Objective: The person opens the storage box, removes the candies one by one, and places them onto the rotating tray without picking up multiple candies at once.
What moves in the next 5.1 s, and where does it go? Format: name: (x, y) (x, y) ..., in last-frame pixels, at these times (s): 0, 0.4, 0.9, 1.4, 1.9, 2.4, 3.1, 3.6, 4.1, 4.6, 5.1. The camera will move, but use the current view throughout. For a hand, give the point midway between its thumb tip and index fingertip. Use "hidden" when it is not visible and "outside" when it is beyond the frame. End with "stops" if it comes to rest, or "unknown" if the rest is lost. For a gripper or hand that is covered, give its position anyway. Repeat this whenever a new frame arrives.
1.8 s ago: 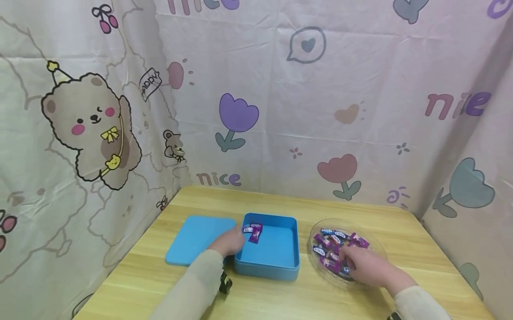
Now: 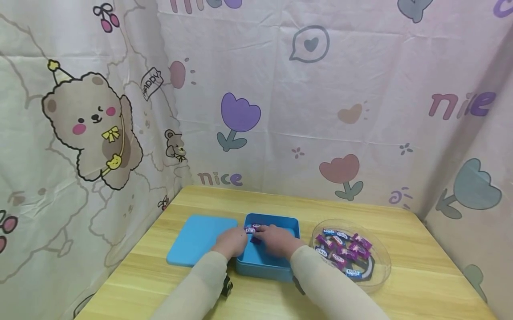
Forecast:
purple wrapped candy: (256, 239) (262, 247) (275, 246) (328, 246) (352, 263) stops
purple wrapped candy: (257, 227) (257, 227) (257, 227) (257, 227) (257, 227) (257, 227) (257, 227) (257, 236) (257, 246) (294, 244) (356, 245)
right hand: (253, 243) (258, 249) (271, 248) (323, 251) (353, 269) (332, 256) (266, 240) (246, 237) (251, 250) (288, 247) (355, 255)

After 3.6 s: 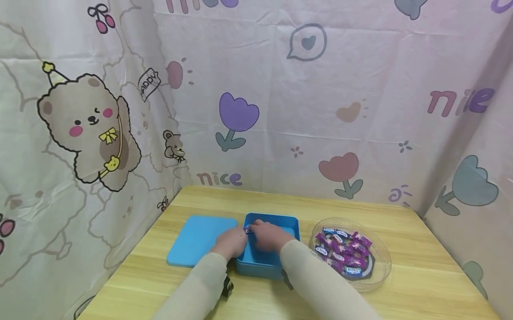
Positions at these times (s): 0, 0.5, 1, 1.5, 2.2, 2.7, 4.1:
purple wrapped candy: (257, 236) (257, 246) (294, 244) (355, 244) (361, 252) hidden (369, 261)
right hand: (246, 237) (251, 250) (288, 247) (354, 254) (360, 260) (301, 240) (261, 246)

